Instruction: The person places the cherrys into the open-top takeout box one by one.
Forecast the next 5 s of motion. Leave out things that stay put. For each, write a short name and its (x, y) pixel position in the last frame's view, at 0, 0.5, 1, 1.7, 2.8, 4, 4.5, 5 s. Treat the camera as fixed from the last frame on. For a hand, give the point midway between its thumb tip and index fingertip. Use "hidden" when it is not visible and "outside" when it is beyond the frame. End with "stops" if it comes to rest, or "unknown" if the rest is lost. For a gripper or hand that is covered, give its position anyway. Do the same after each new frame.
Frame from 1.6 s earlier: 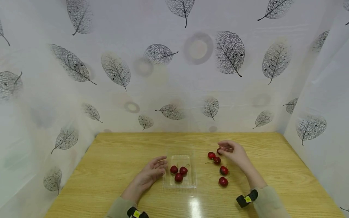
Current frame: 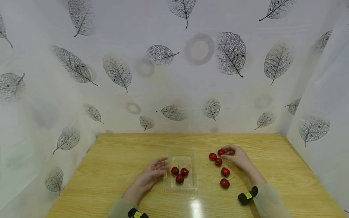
red cherry: (221, 153) (221, 152) (221, 152) (219, 150) (203, 150) (187, 158) (181, 163) (180, 165)
right hand: (221, 153) (221, 153) (221, 153) (219, 151) (204, 151) (186, 159) (181, 164) (181, 166)

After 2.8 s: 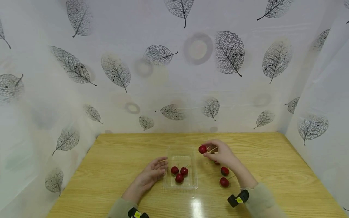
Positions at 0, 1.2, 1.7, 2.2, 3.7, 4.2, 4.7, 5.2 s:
red cherry: (202, 150) (186, 158) (180, 162) (180, 164) (177, 160) stops
right hand: (203, 150) (186, 159) (181, 163) (180, 165) (180, 162) (183, 160) (188, 157) (197, 154)

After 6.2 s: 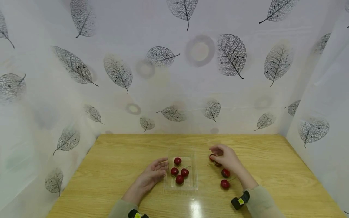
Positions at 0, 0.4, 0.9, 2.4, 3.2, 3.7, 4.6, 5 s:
red cherry: (212, 157) (212, 157) (212, 157) (212, 153) (211, 150) (205, 150) (194, 154) (188, 158)
right hand: (210, 154) (212, 155) (210, 157) (210, 153) (209, 149) (203, 150) (192, 153) (186, 158)

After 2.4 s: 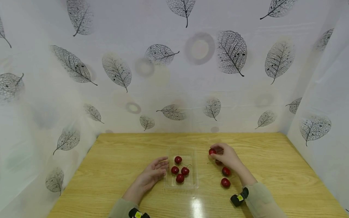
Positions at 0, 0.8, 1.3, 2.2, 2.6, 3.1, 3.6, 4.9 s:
red cherry: (212, 152) (211, 149) (205, 149) (194, 153) (188, 157) (184, 161) (183, 163) (189, 161)
right hand: (211, 152) (210, 148) (203, 149) (192, 152) (186, 156) (182, 161) (182, 164) (183, 160)

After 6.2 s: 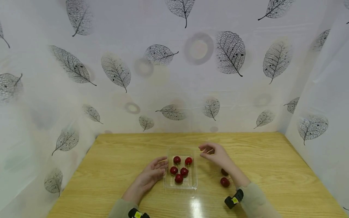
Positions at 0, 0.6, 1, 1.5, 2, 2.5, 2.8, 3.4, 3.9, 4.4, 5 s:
red cherry: (218, 160) (218, 160) (218, 160) (218, 160) (218, 160) (218, 160) (218, 160) (218, 159) (219, 158) (217, 156) (214, 153)
right hand: (199, 151) (210, 151) (215, 153) (218, 156) (219, 159) (218, 161) (218, 161) (218, 161) (218, 160) (217, 158) (214, 155)

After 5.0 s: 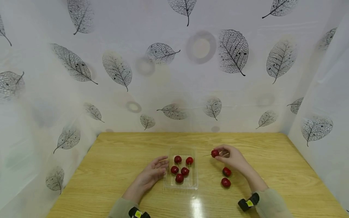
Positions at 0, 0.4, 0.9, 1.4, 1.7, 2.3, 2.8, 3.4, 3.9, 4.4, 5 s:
red cherry: (215, 153) (212, 153) (208, 152) (200, 153) (195, 155) (187, 159) (184, 162) (182, 164) stops
right hand: (215, 155) (212, 154) (208, 152) (200, 154) (195, 156) (187, 160) (184, 162) (182, 165) (182, 165) (182, 163) (185, 159)

